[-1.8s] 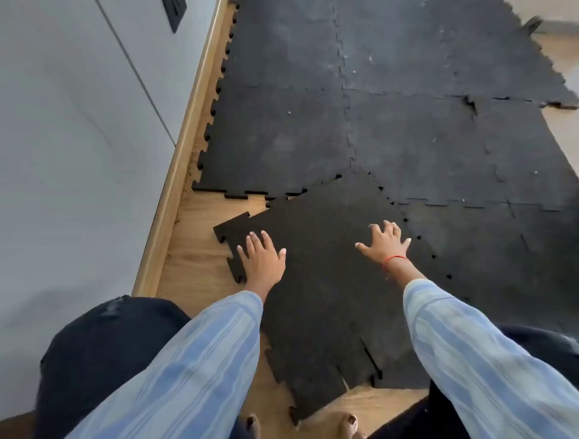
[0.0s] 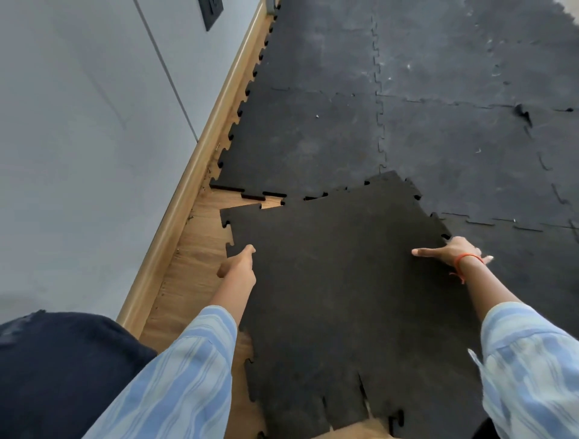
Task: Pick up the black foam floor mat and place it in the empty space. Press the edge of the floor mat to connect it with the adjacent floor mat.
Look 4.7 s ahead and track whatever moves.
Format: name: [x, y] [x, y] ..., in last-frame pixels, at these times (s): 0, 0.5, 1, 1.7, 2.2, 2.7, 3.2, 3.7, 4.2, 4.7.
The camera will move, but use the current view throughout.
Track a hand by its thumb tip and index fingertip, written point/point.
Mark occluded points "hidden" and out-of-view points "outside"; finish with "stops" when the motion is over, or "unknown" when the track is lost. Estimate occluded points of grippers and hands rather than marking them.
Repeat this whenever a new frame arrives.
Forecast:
black interlocking foam floor mat: [348, 299] [297, 288] [293, 292] [293, 287] [293, 284] [289, 284] [289, 284] [287, 284] [285, 284] [280, 278]
left hand: [252, 245]/[240, 262] [220, 211]/[208, 217] [244, 213]/[209, 220] [294, 230]/[275, 188] [291, 226]/[275, 181] [287, 228]/[269, 185] [287, 228]/[273, 192] [276, 223]/[241, 188] [321, 236]/[311, 206] [338, 230]/[336, 207]
right hand: [406, 250]/[442, 257] [364, 268]/[385, 294] [359, 279]/[389, 295] [324, 247]/[350, 223] [311, 241]/[326, 193] [296, 241]/[314, 199] [293, 249]/[313, 203] [311, 249]/[333, 206] [341, 235]/[373, 204] [349, 226]/[373, 206]

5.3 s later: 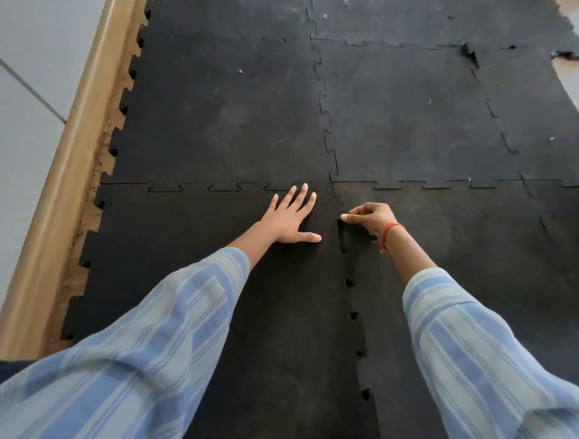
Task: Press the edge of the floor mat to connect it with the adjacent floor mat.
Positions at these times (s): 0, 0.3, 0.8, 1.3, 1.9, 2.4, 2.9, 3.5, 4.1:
left hand: [319, 238]/[313, 193] [318, 238]/[313, 194] [323, 247]/[335, 199] [341, 249]/[334, 215] [340, 253]/[334, 216] [343, 266]/[334, 223] [353, 318]/[341, 259] [367, 329]/[346, 264] [373, 364]/[351, 278]
right hand: [339, 216]/[349, 217] [337, 218]/[351, 216] [342, 221]/[349, 218] [349, 261]/[352, 257] [349, 267]/[354, 264] [352, 285]/[352, 278] [361, 335]/[378, 317] [376, 369]/[400, 344] [379, 420]/[412, 389]

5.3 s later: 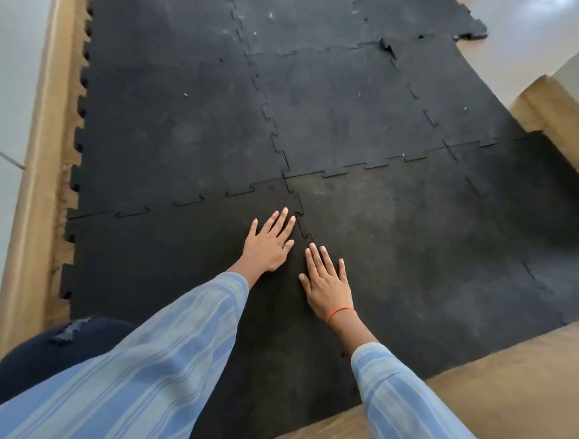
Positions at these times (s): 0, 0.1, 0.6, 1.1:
left hand: [291, 238]/[292, 214] [288, 235]/[287, 211] [267, 216]/[264, 193] [232, 217]/[223, 192]
right hand: [303, 273]/[309, 249] [300, 264]/[307, 241] [275, 216]/[279, 195] [247, 202]/[246, 185]

